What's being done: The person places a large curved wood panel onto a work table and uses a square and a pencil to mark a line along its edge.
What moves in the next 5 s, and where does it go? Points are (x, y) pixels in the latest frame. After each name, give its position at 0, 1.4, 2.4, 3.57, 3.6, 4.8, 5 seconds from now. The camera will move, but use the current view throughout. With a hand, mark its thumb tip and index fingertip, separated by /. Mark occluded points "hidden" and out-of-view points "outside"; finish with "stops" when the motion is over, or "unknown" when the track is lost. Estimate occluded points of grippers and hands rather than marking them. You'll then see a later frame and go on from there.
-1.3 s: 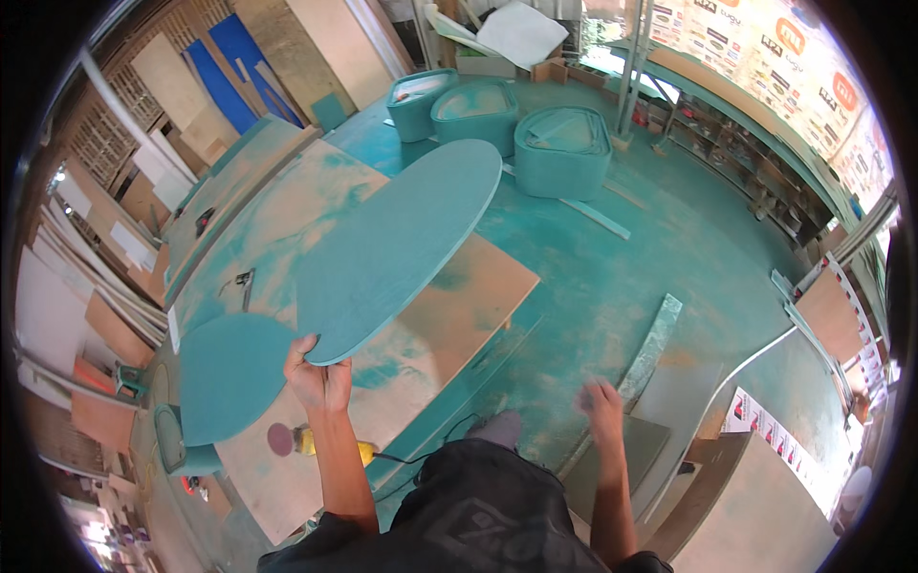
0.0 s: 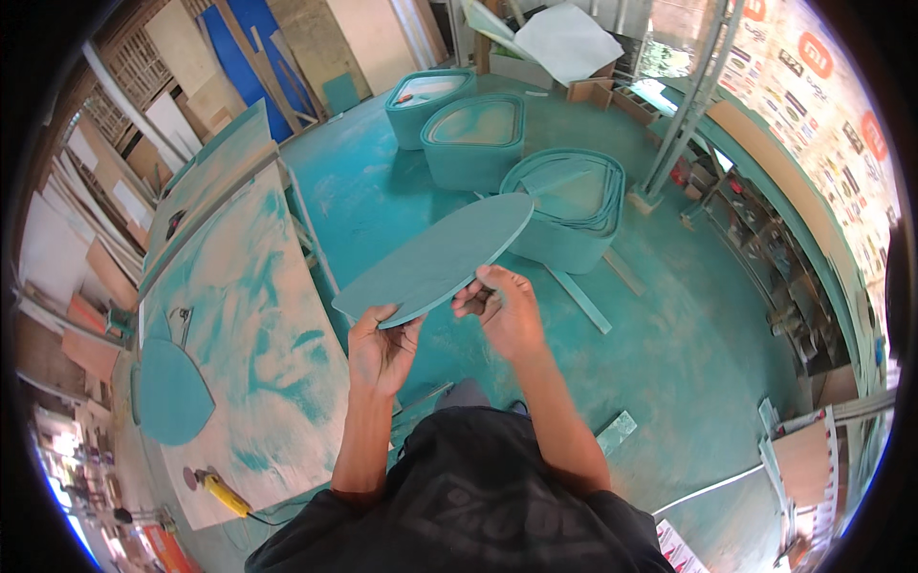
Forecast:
rounded teal wood panel: (435, 261) (455, 94) (455, 115) (476, 136) stops
left hand: (385, 304)/(397, 290) (440, 108)/(441, 97) (400, 118)/(400, 123) (430, 163)/(427, 166) (429, 165)/(426, 167) (436, 145)/(429, 141) (435, 145)/(429, 141)
right hand: (485, 268)/(478, 288) (473, 86)/(471, 89) (512, 128)/(507, 136) (506, 143)/(520, 141) stops

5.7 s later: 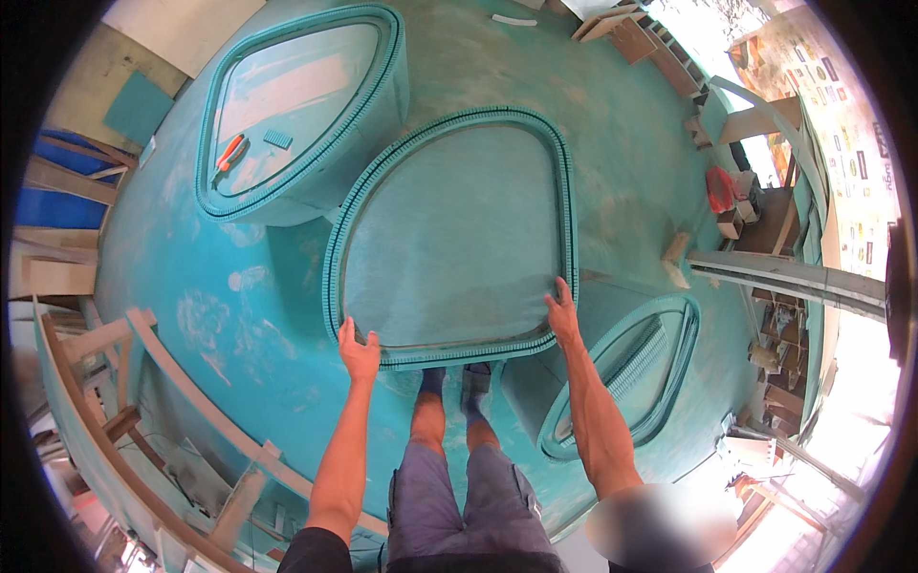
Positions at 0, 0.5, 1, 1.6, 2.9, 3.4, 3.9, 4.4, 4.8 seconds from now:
left hand: (371, 334)/(349, 318) (369, 333)/(349, 317) (375, 335)/(352, 317) (391, 472)/(388, 471) (408, 505)/(405, 502) (409, 511)/(407, 507) (414, 530)/(411, 526) (439, 537)/(436, 533) (455, 544)/(450, 541)
right hand: (547, 296)/(558, 276) (546, 289)/(557, 274) (549, 288)/(560, 275) (528, 375)/(529, 363) (589, 465)/(584, 463) (606, 453)/(600, 444) (580, 510)/(575, 502) (584, 518)/(583, 510) (615, 507)/(609, 499)

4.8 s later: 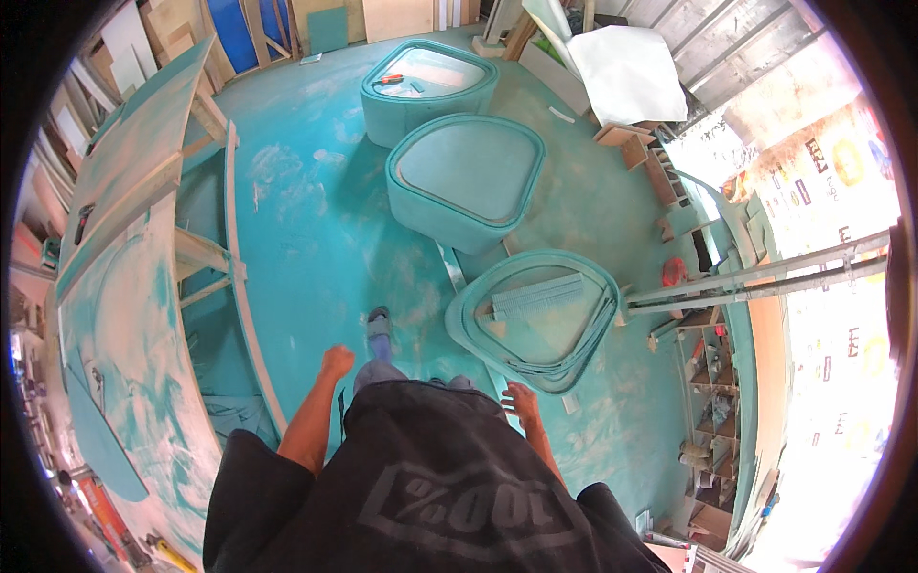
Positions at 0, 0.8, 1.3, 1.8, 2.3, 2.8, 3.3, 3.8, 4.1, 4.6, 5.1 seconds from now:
left hand: (349, 353)/(345, 356) (414, 436)/(410, 435) (387, 508)/(383, 508) (421, 543)/(419, 544) (433, 542)/(433, 542) (427, 555)/(427, 554) outside outside outside outside outside
right hand: (510, 385)/(507, 384) (519, 443)/(514, 439) (515, 456)/(512, 452) (512, 497)/(510, 491) (526, 500)/(526, 500) (527, 511)/(527, 510) (415, 547)/(413, 544) (379, 551)/(384, 547) (322, 547)/(325, 543) (242, 569)/(244, 567) outside/(221, 569)

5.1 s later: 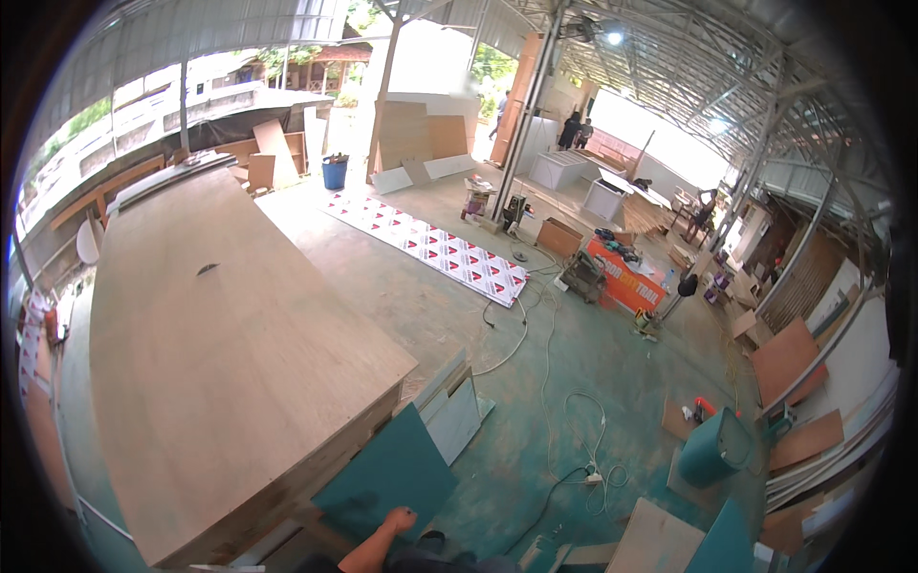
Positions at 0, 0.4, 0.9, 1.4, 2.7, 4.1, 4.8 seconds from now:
large pointed curved teal panel: (724, 541) (724, 541) (724, 541) (724, 541) (724, 541) (759, 528) (734, 533)
left hand: (415, 515)/(412, 515) (399, 545)/(391, 548) (414, 533)/(410, 529) (449, 474)/(450, 471) (666, 431)/(663, 431) (747, 509)/(747, 509) (736, 532)/(736, 535)
right hand: (506, 564)/(508, 562) (527, 557)/(531, 553) outside (607, 550)/(601, 549) (678, 568)/(672, 565) (695, 528)/(686, 522) (669, 503)/(660, 506)

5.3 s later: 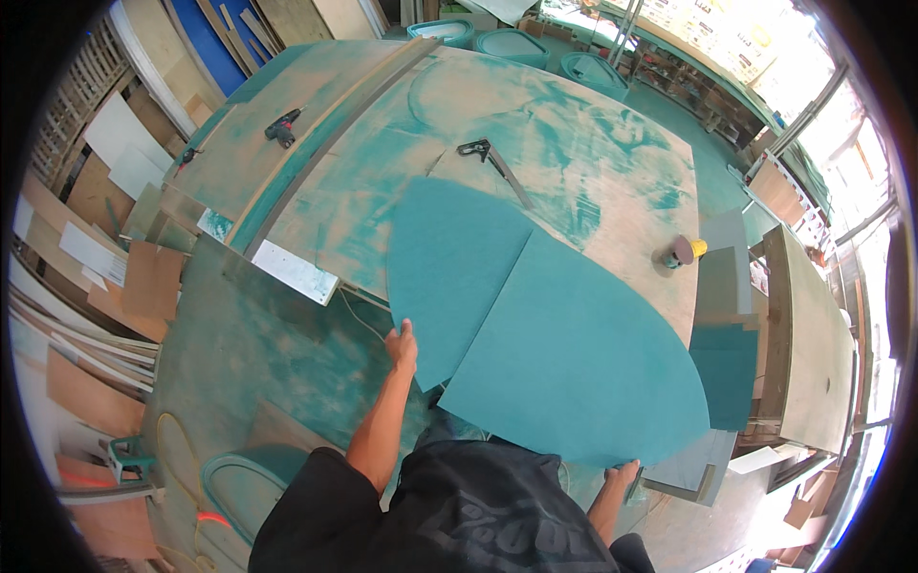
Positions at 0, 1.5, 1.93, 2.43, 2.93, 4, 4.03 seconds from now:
large pointed curved teal panel: (574, 358) (571, 341) (556, 334) (560, 345) (563, 318) (551, 321) (551, 321)
second pointed curved teal panel: (448, 269) (290, 224) (286, 201) (288, 212) stops
left hand: (407, 319)/(405, 324) (267, 280)/(272, 292) (288, 274)/(286, 280) (426, 342)/(415, 339) (432, 318)/(417, 324) (467, 359)/(440, 366) (467, 359)/(441, 368)
right hand: (638, 458)/(632, 446) (630, 439)/(620, 436) (621, 432)/(609, 425) (619, 426)/(607, 418) (628, 399)/(610, 417) (682, 245)/(678, 255) (682, 241)/(678, 251)

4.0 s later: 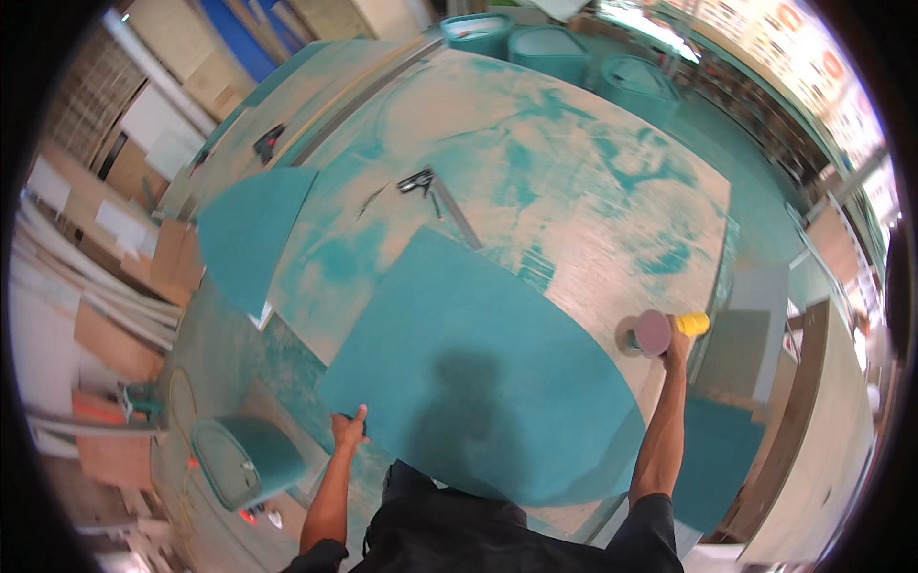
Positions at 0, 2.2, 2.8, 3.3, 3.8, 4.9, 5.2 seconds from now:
large pointed curved teal panel: (480, 380) (375, 349) (374, 352) (380, 360) hidden hidden hidden
black combination square: (430, 188) hidden hidden hidden hidden outside outside
left hand: (364, 407)/(345, 407) (400, 373)/(377, 379) (406, 370)/(377, 379) (395, 382)/(367, 389) (396, 465)/(393, 456) outside outside

